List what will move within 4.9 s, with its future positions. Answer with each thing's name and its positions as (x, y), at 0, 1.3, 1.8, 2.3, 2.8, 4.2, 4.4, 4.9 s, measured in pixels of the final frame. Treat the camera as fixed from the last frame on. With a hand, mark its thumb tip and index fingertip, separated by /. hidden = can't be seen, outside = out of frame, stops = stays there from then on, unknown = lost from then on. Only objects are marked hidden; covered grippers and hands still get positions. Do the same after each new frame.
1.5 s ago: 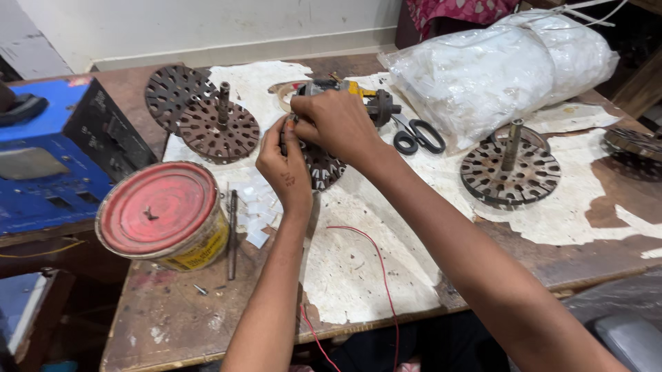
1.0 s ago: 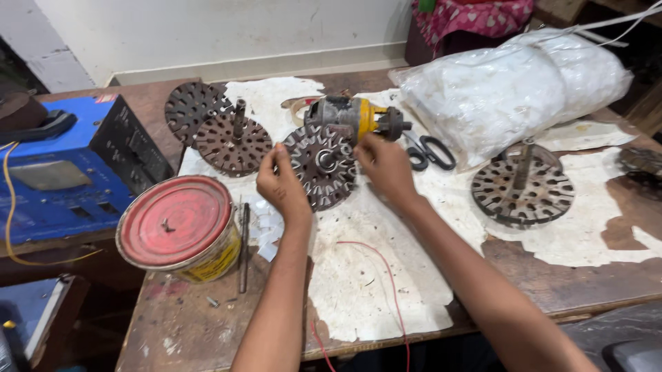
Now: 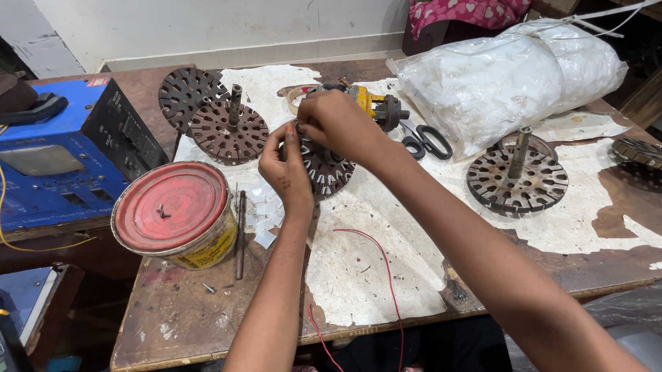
slotted metal stator with shaft and white insulation inserts: (323, 163) (331, 159) (335, 156) (337, 154) (338, 156) (346, 155) (343, 154) (328, 152)
left hand: (291, 126)/(294, 122) (327, 124)/(322, 119) (334, 123)/(327, 114) (332, 126)/(328, 112) (331, 125)/(330, 119) (341, 133)/(339, 112) (340, 139)/(340, 119) (309, 135)/(304, 123)
right hand: (303, 129)/(307, 122) (334, 122)/(341, 119) (345, 120)/(355, 128) (341, 120)/(349, 122) (346, 122)/(355, 129) (351, 126)/(357, 132) (350, 126)/(355, 134) (364, 97)/(364, 102)

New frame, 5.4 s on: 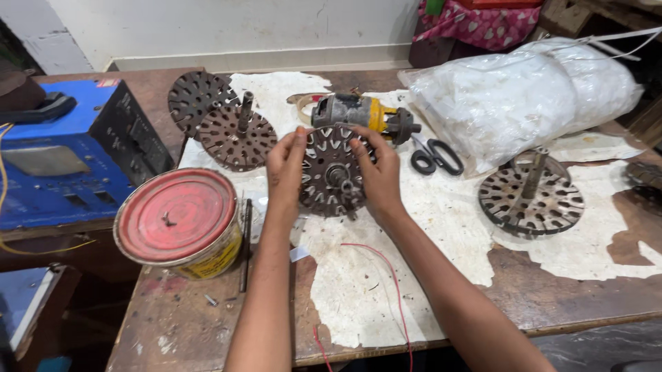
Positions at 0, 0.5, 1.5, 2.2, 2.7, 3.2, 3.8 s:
slotted metal stator with shaft and white insulation inserts: (335, 170) (346, 174) (356, 178) (352, 176) (353, 177) (356, 178) (359, 178)
left hand: (301, 129)/(315, 134) (322, 136)/(328, 140) (337, 151)/(343, 139) (340, 148)/(340, 140) (344, 147)/(338, 142) (346, 150)/(332, 142) (349, 147)/(338, 144)
right hand: (354, 142)/(352, 133) (373, 142)/(367, 137) (357, 139)/(351, 138) (351, 144)/(357, 133) (347, 151)/(355, 137) (354, 153)/(353, 143) (357, 151)/(358, 143)

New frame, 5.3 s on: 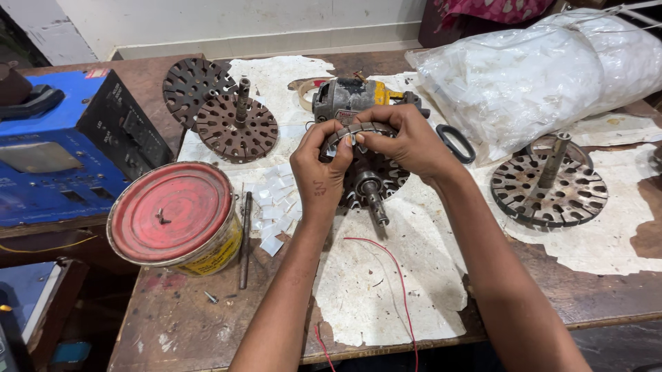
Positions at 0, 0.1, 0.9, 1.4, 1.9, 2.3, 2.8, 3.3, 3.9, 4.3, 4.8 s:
left hand: (351, 134)/(342, 129) (349, 136)/(342, 127) (351, 130)/(348, 127) (340, 130)/(341, 126) (337, 129)/(342, 128) (340, 130)/(345, 127) (332, 129)/(339, 123) (350, 129)/(351, 122) (350, 130)/(349, 118) stops
right hand: (358, 140)/(353, 129) (358, 139)/(352, 129) (364, 128)/(358, 127) (346, 145)/(349, 117) (346, 139)/(359, 116) (359, 132)/(358, 113) (349, 132)/(357, 113) (362, 136)/(368, 124) (363, 124)/(367, 118) (363, 124)/(366, 117) (363, 127)/(369, 124)

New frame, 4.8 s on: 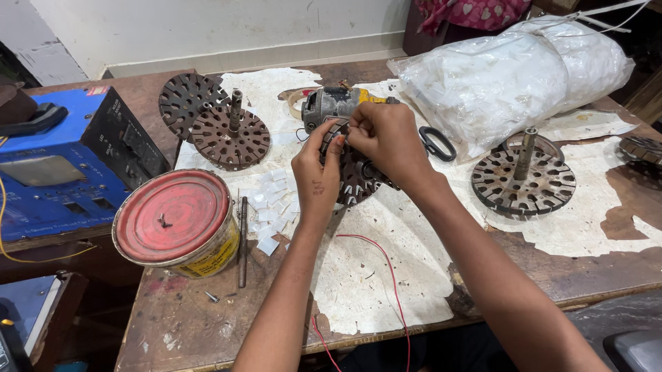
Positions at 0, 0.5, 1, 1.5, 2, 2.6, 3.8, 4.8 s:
left hand: (343, 137)/(338, 121) (342, 139)/(340, 122) (336, 136)/(338, 126) (347, 153)/(343, 136) (342, 155)/(342, 146) (346, 147)/(344, 135) (343, 143)/(342, 128) (341, 141)/(341, 125)
right hand: (351, 132)/(357, 129) (369, 129)/(373, 126) (357, 131)/(352, 123) (360, 152)/(355, 135) (355, 154)/(355, 138) (352, 145)/(356, 132) (355, 143)/(353, 130) (351, 140)/(353, 128)

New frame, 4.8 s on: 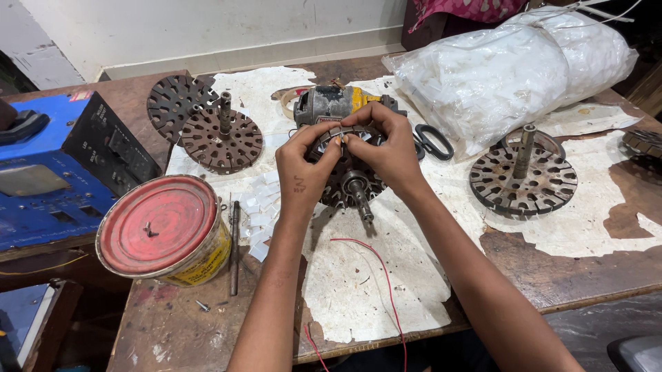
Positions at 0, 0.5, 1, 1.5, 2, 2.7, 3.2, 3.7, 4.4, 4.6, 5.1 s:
left hand: (335, 140)/(335, 124) (347, 151)/(347, 124) (346, 147)/(343, 122) (343, 142)/(339, 122) (342, 148)/(335, 122) (335, 144)/(337, 126) (331, 143)/(327, 130) (327, 142)/(325, 130) (333, 140)/(330, 130) (334, 142)/(328, 134) (343, 141)/(333, 135)
right hand: (346, 139)/(348, 127) (358, 150)/(358, 130) (358, 144)/(355, 125) (352, 139)/(350, 123) (352, 139)/(349, 124) (354, 133)/(353, 130) (381, 141)/(377, 143) (383, 111)/(366, 114) (349, 140)/(344, 122) (350, 141)/(343, 123) (350, 139)/(354, 128)

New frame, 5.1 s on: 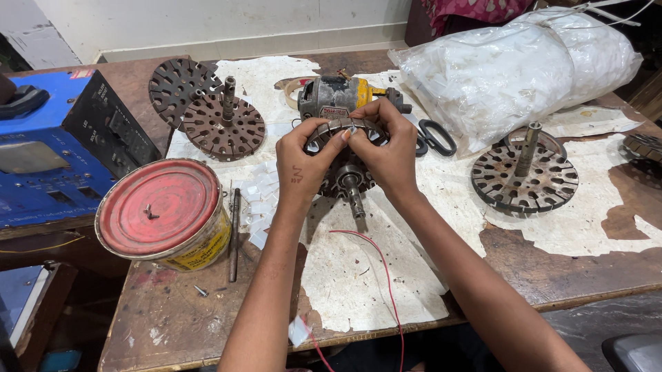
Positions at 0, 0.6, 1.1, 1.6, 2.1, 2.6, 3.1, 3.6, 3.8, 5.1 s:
left hand: (346, 133)/(336, 127) (341, 128)/(329, 127) (337, 129)/(325, 124) (336, 136)/(331, 133) (337, 135)/(329, 130) (337, 136)/(329, 129) (338, 135)/(327, 132) (337, 136)/(326, 142) (337, 139)/(327, 143) (338, 145)/(331, 139)
right hand: (353, 131)/(357, 120) (352, 130)/(345, 114) (343, 130)/(346, 117) (344, 134)/(355, 124) (356, 135)/(358, 124) (346, 135)/(355, 125) (344, 131)/(355, 123) (367, 116)/(346, 122) (363, 119)/(346, 126) (355, 131)/(347, 131)

